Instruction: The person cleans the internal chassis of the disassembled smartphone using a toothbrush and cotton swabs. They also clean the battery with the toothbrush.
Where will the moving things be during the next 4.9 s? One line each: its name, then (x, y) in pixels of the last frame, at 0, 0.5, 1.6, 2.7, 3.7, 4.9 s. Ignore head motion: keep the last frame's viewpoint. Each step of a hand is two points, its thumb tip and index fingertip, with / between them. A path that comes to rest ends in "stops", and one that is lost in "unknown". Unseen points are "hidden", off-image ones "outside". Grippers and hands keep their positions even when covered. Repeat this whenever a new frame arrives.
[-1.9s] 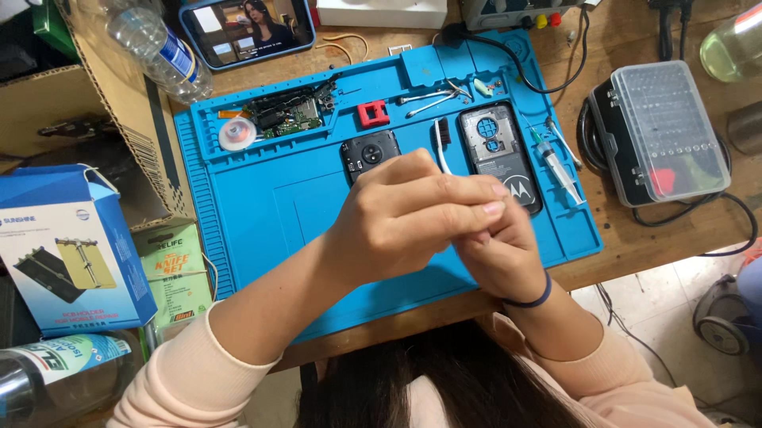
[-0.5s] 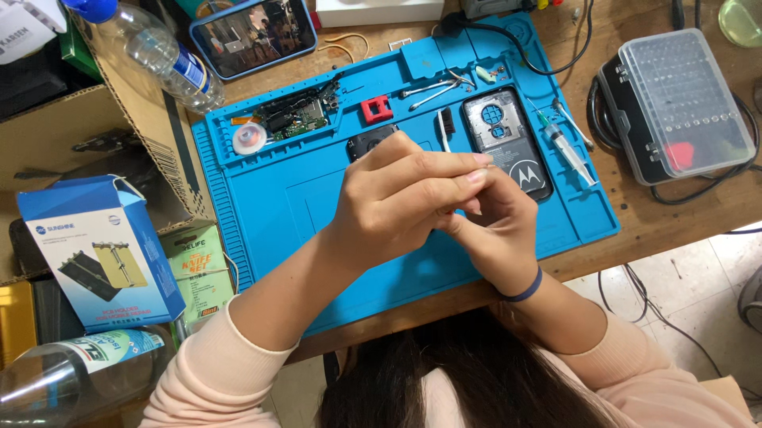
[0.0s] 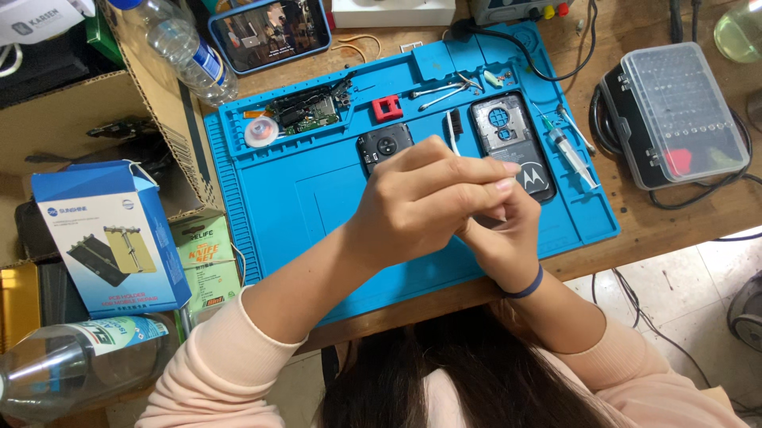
left hand: (485, 192)/(509, 187) (475, 174)/(493, 168) (491, 208)/(517, 179) (488, 189)/(509, 172) (492, 184)/(499, 166) (483, 169)/(485, 169)
right hand: (450, 208)/(483, 214) (465, 205)/(453, 186) (481, 202)/(509, 173) (486, 181)/(519, 128) (497, 174)/(514, 122) (484, 179)/(464, 159)

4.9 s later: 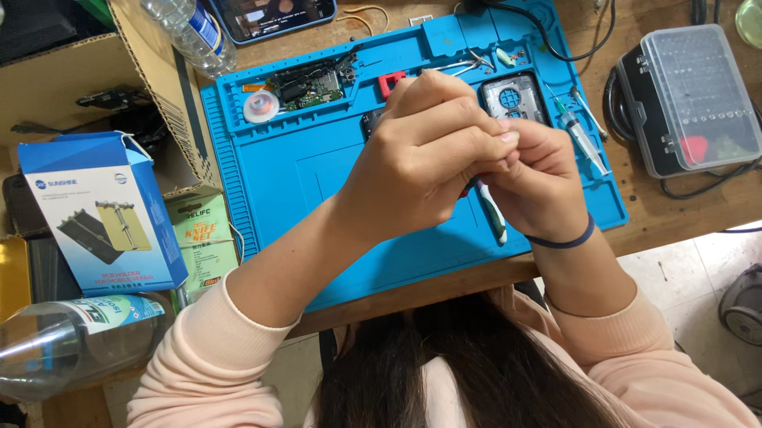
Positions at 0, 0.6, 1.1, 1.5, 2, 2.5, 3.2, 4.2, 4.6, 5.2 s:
red and black precision screwdriver: (468, 187) (472, 181) (475, 175) (473, 178) (470, 181) (468, 178) (477, 172) (478, 181) (500, 148) (525, 38)
left hand: (506, 144)/(507, 145) (496, 140)/(508, 149) (492, 135)/(500, 143) (493, 140)/(504, 154) (485, 139)/(499, 147) (486, 129)/(493, 140) (490, 141)/(497, 141) (518, 174)/(516, 137) (477, 98)/(486, 63) (358, 73)/(383, 62)
right hand: (499, 159)/(478, 138) (490, 165)/(487, 145) (505, 164)/(479, 127) (497, 147)/(488, 143) (480, 175)/(485, 108) (479, 187)/(484, 121) (448, 187)/(464, 145) (463, 184)/(469, 175) (470, 174)/(467, 174) (486, 57)/(480, 47)

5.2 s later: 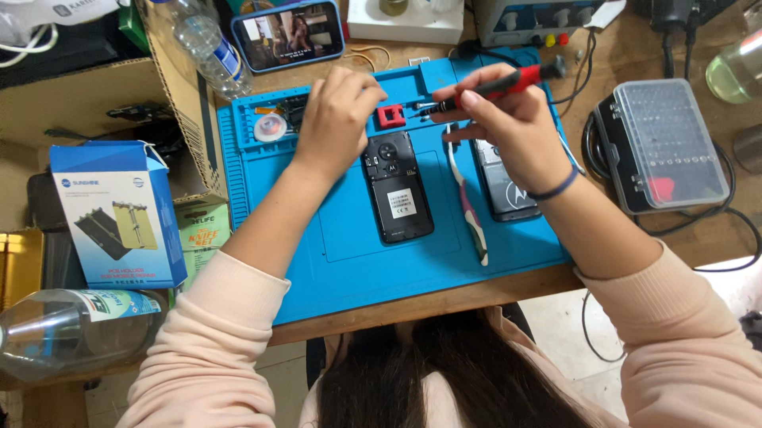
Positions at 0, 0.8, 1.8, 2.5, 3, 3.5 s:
red and black precision screwdriver: (498, 86) (472, 95) (499, 81) (453, 177) (443, 184) (434, 187)
left hand: (358, 104)/(380, 97) (373, 115)/(398, 102) (374, 109)/(392, 96) (390, 112)/(396, 98) (391, 112)/(395, 105) (405, 115)/(417, 91)
right hand: (465, 99)/(461, 91) (445, 105)/(442, 93) (468, 95)/(470, 66) (424, 205)/(428, 191) (418, 217)/(418, 199) (418, 221)/(413, 214)

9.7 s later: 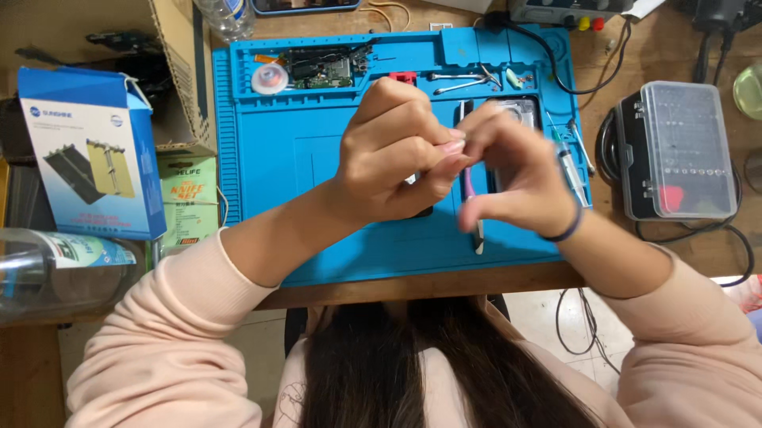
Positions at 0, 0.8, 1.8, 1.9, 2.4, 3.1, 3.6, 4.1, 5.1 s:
left hand: (461, 160)/(454, 161) (467, 167)/(463, 161) (473, 199)/(450, 186) (478, 209)/(465, 197) (484, 239)/(484, 211) (474, 206)/(456, 188) (464, 191)/(444, 188) (467, 185)/(434, 199) (469, 192)/(451, 197)
right hand: (468, 229)/(470, 163) (432, 187)/(422, 160) (499, 166)/(499, 177) (494, 164)/(497, 176) (494, 143)/(497, 148) (469, 172)/(461, 169) (450, 172)/(445, 175) (434, 185)/(433, 186) (447, 196)/(443, 181)

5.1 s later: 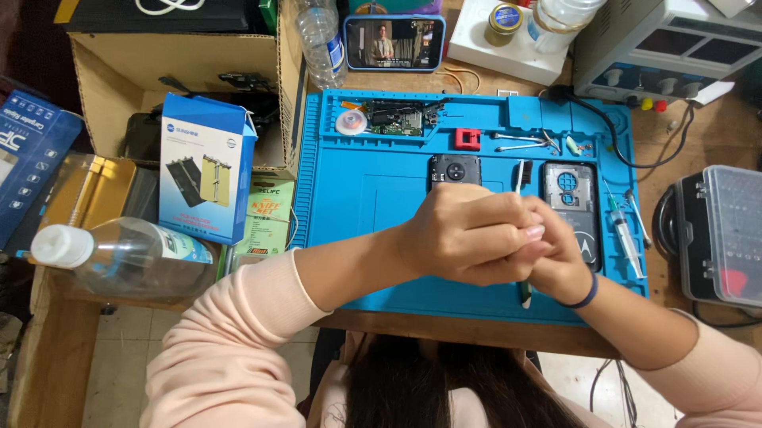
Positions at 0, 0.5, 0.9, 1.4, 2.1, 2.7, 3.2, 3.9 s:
left hand: (545, 244)/(524, 246) (547, 245)/(532, 247) (556, 243)/(541, 248) (558, 249)/(545, 249) (553, 246)/(532, 253) (542, 219)/(514, 232) (544, 223)/(513, 238) (545, 222)/(510, 238)
right hand: (506, 245)/(503, 230) (517, 247)/(501, 229) (513, 249)/(493, 246) (509, 240)/(494, 228) (505, 230)/(490, 220) (497, 246)/(480, 233) (489, 238)/(472, 234) (493, 247)/(473, 239)

